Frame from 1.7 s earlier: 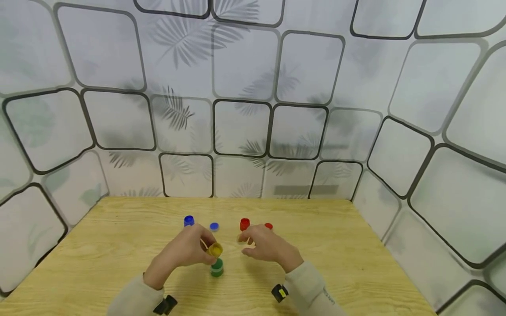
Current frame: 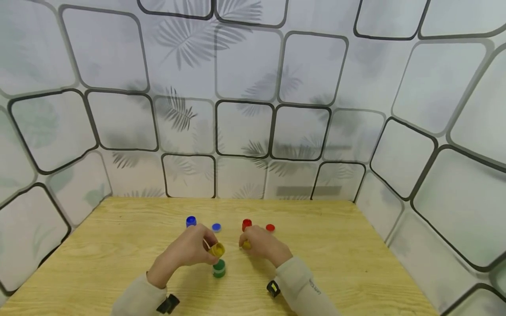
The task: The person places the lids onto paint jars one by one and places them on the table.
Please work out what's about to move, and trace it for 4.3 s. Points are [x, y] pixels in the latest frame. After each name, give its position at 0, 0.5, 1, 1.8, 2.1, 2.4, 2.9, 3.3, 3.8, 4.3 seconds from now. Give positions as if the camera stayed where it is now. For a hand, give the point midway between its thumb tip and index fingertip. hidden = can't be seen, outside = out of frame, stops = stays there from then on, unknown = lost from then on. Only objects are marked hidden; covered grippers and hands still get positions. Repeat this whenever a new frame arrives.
yellow paint jar: [217, 251] [217, 252] [221, 256] [227, 264] stops
yellow jar lid: [247, 245] [250, 250] [245, 253] [238, 260] stops
left hand: [219, 256] [219, 257] [223, 262] [231, 268] [232, 269] stops
right hand: [243, 248] [246, 254] [241, 258] [236, 262] [233, 260] stops

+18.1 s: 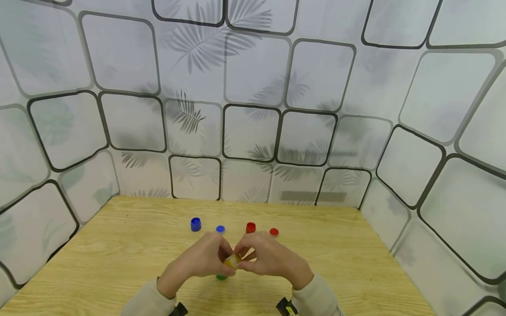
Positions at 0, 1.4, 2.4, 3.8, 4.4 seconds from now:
yellow paint jar: [229, 262] [229, 261] [229, 259] [227, 251] [217, 242]
yellow jar lid: [236, 259] [235, 259] [236, 258] [232, 249] [219, 239]
left hand: [236, 269] [235, 268] [234, 266] [232, 256] [220, 247]
right hand: [234, 262] [234, 261] [233, 260] [237, 246] [240, 241]

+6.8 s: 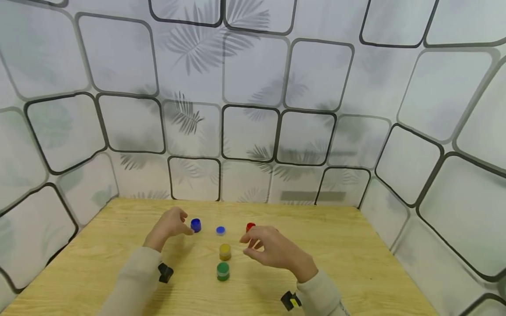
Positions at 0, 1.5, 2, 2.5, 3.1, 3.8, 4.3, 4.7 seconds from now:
blue paint jar: [195, 226] [198, 221] [201, 230] [204, 236] [205, 240] [210, 244] [217, 246] [221, 250]
blue jar lid: [221, 230] [221, 230] [221, 230] [221, 230] [224, 232] [237, 236] [248, 251] [246, 252]
left hand: [190, 225] [201, 226] [203, 235] [205, 241] [207, 247] [212, 252] [220, 254] [224, 256]
right hand: [242, 248] [240, 256] [227, 232] [220, 232] [223, 236] [234, 241] [243, 255] [241, 256]

